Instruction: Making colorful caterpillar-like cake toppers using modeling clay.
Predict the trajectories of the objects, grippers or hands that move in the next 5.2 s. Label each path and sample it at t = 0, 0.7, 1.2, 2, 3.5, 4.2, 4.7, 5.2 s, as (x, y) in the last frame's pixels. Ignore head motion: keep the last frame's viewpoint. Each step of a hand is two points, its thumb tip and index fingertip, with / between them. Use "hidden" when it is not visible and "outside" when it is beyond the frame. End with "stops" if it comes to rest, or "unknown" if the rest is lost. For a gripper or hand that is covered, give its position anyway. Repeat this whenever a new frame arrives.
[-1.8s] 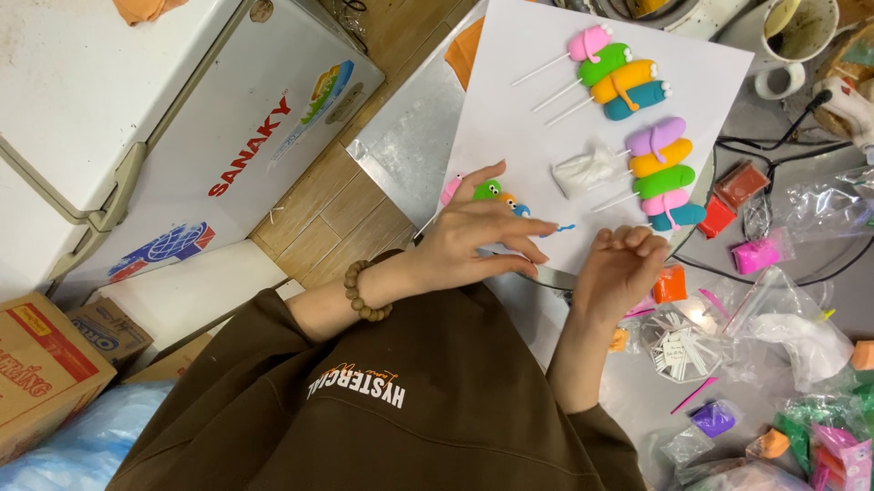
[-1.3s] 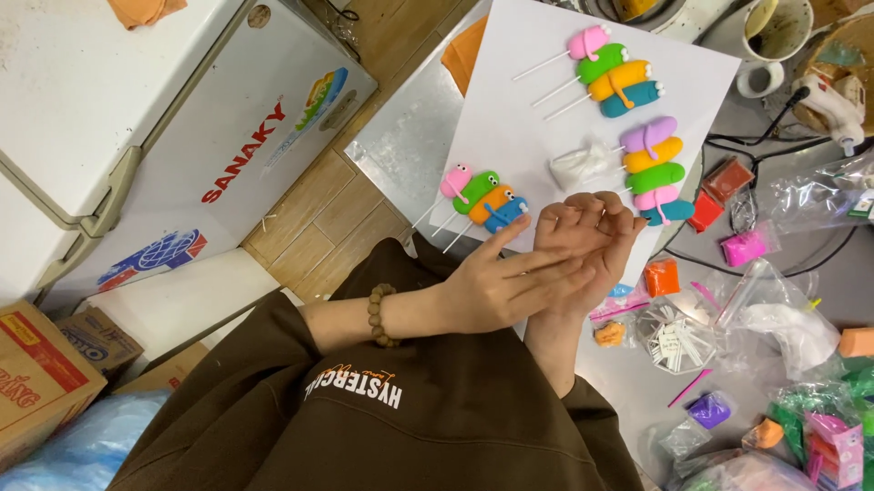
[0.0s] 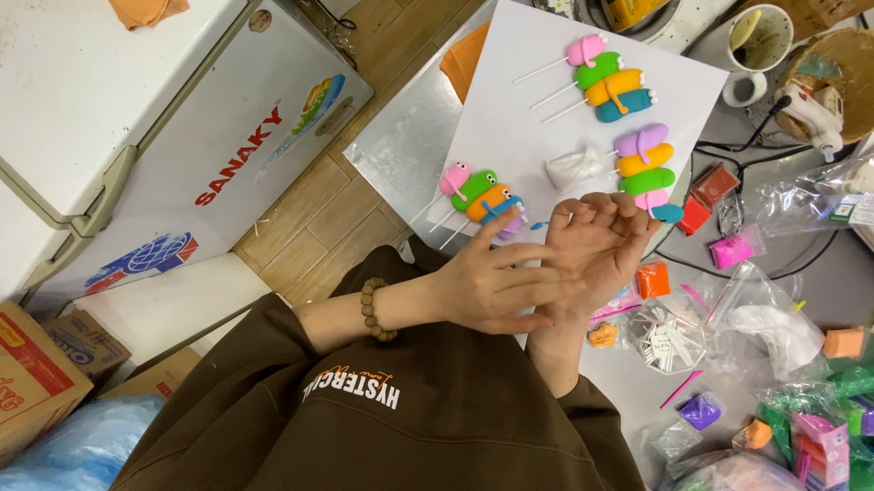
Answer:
left hand: (552, 319)/(559, 284) (554, 307)/(563, 251) (551, 304)/(566, 258) (536, 236)/(539, 211) (518, 207)/(535, 203) (511, 217)/(527, 202) (521, 238)/(525, 221) (495, 314)/(493, 308)
right hand: (656, 223)/(640, 227) (655, 221)/(626, 216) (655, 221)/(625, 222) (648, 228)/(622, 233) (651, 238)/(636, 241) (649, 240)/(634, 242) (618, 238)/(608, 241) (511, 278)/(526, 278)

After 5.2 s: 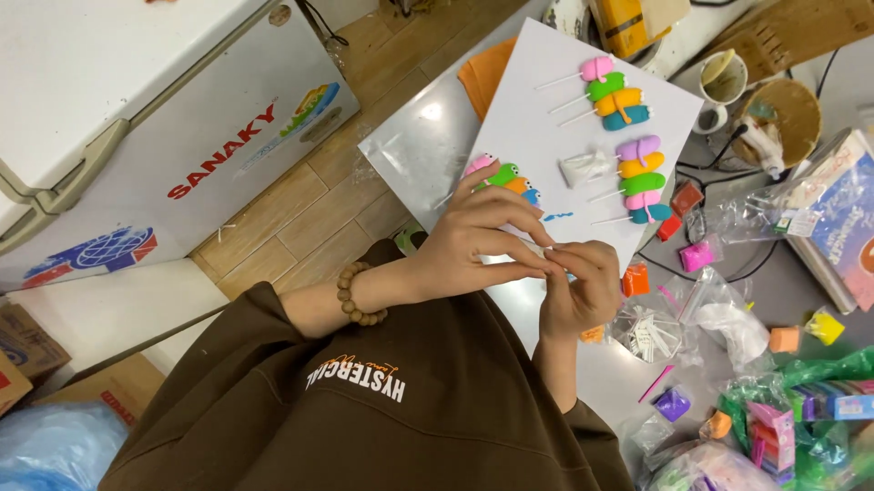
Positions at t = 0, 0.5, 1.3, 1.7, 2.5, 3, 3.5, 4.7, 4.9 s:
small black clay piece: (549, 248) (425, 296) (437, 284) hidden hidden hidden hidden (562, 167) (559, 163)
left hand: (540, 277)/(539, 271) (477, 307)/(457, 295) (464, 276)/(463, 253) (502, 278)/(505, 232) (527, 216)/(527, 214) (518, 201)/(519, 182) (562, 217)/(563, 194) (511, 192)/(505, 160) (527, 206)/(525, 169)
right hand: (542, 252)/(556, 253) (468, 280)/(493, 270) (512, 273)/(516, 260) (551, 260)/(523, 257) (560, 222)/(551, 228) (571, 190)/(577, 193) (580, 209)/(559, 214) (564, 172)/(574, 171) (605, 180)/(604, 169)

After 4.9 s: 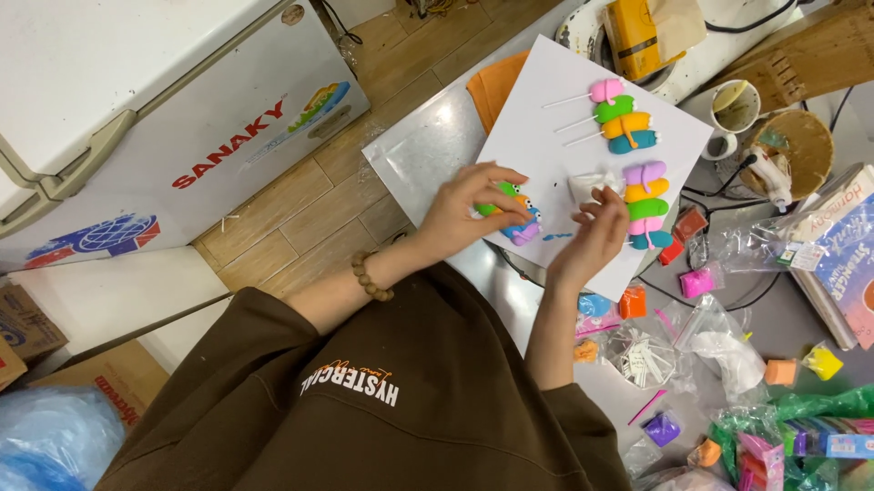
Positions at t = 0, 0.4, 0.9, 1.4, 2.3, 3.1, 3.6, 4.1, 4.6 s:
left hand: (521, 220)/(522, 184) (550, 262)/(574, 251) (543, 292)/(563, 244) (537, 289)/(552, 232) (530, 302)/(545, 254) (522, 313)/(537, 261) (527, 316)/(544, 260) (522, 301)/(535, 238) (539, 289)/(549, 243)
right hand: (597, 201)/(596, 190) (627, 223)/(601, 173) (639, 234)/(614, 175) (644, 238)/(619, 175) (651, 245)/(629, 178) (659, 248)/(636, 177) (656, 246)/(633, 173) (657, 248)/(635, 178) (651, 248)/(627, 179)

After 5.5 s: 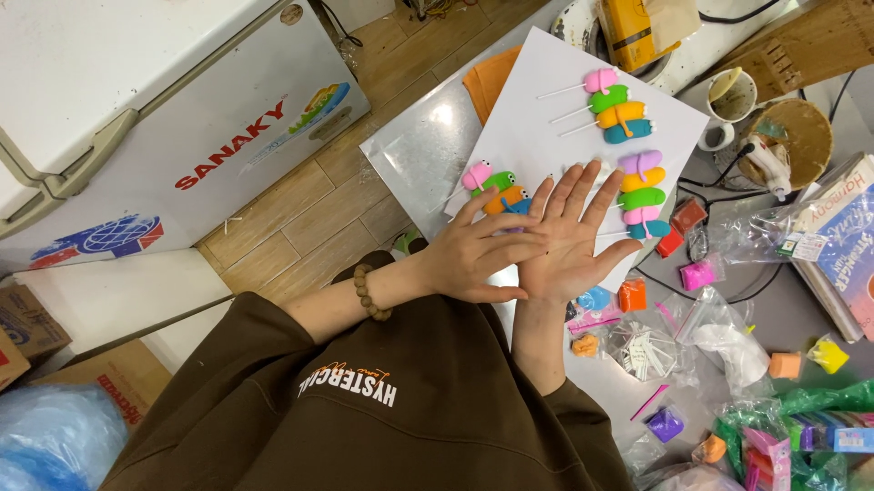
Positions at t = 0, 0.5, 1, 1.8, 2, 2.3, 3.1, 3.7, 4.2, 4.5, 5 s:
tiny black clay ball: (548, 252) (534, 249) (513, 250) hidden hidden hidden hidden hidden hidden hidden hidden
left hand: (530, 296)/(541, 247) (524, 253)/(525, 220) (495, 248)/(487, 239) (512, 206)/(513, 166) (524, 198)/(536, 161) (524, 191)/(547, 167) (519, 185)/(536, 128) (524, 187)/(541, 124) (532, 171)/(533, 118) (541, 163)/(537, 152) (542, 175)/(545, 168)
right hand: (646, 243)/(620, 175) (633, 241)/(603, 171) (603, 232)/(558, 164) (626, 250)/(579, 215) (655, 260)/(627, 221) (645, 253)/(615, 220) (635, 250)/(602, 221) (635, 251)/(605, 221) (636, 251)/(605, 221) (636, 253)/(604, 222) (636, 247)/(607, 206)

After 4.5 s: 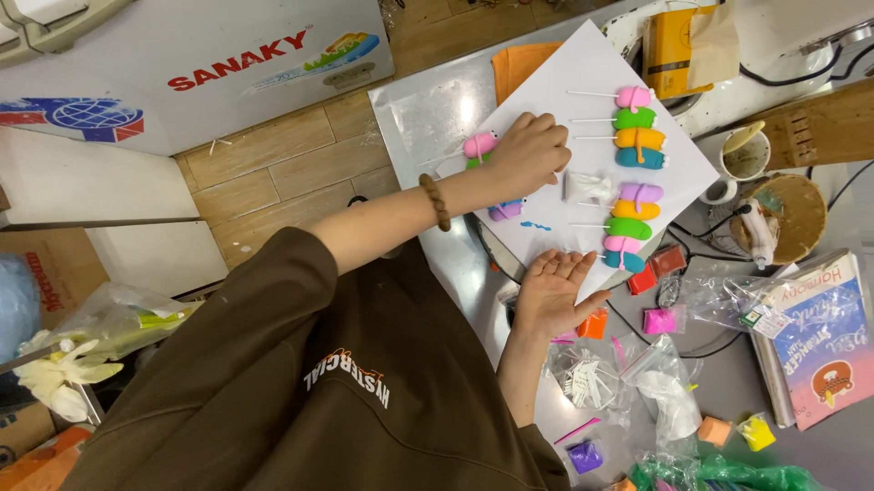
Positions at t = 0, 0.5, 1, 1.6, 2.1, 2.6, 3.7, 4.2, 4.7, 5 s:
white square board: (580, 162) (580, 162) (580, 162) (580, 162) (580, 162) (580, 162) (580, 162) (580, 162) (580, 162) (586, 180)
tiny black clay ball: hidden hidden hidden hidden (527, 278) hidden (586, 287) (587, 292) (584, 296) (583, 298)
left hand: (553, 180)/(553, 168) (553, 194)/(559, 188) (506, 240)/(513, 235) (516, 259)/(521, 243) (514, 285)/(519, 269) (523, 296)/(528, 276) (541, 259)/(550, 221) (536, 149)/(541, 115) (577, 166)/(600, 116) (638, 100)/(686, 47)
right hand: (613, 293)/(593, 255) (616, 289)/(602, 242) (593, 296)/(579, 213) (597, 286)/(573, 213) (605, 270)/(581, 202) (611, 275)/(589, 208) (648, 295)/(642, 245) (649, 297)/(639, 244) (644, 303)/(633, 249) (647, 301)/(633, 249)

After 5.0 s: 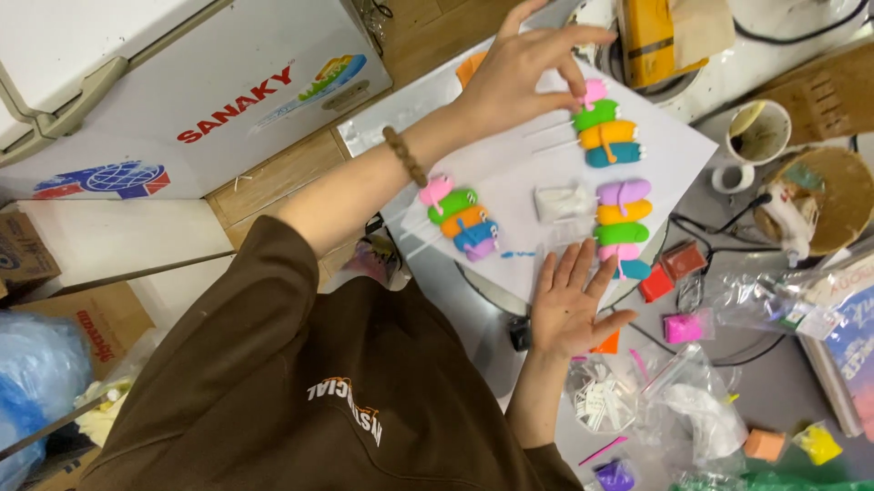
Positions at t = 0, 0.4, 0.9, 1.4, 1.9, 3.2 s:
white square board: (560, 184) (537, 212) (526, 217) (520, 215) (513, 201) (513, 201)
tiny black clay ball: (565, 312) (604, 318) (624, 319) (620, 327) stops
left hand: (580, 100)/(613, 39) (533, 75)/(544, 10) (485, 109)/(501, 55) (489, 118)/(505, 71) (487, 123)/(505, 82) (458, 138)/(475, 121)
right hand: (636, 312)/(615, 256) (679, 317)/(651, 259) (705, 320)/(672, 260) (700, 328)/(662, 275) (701, 328)/(667, 269) (702, 327)/(669, 269)

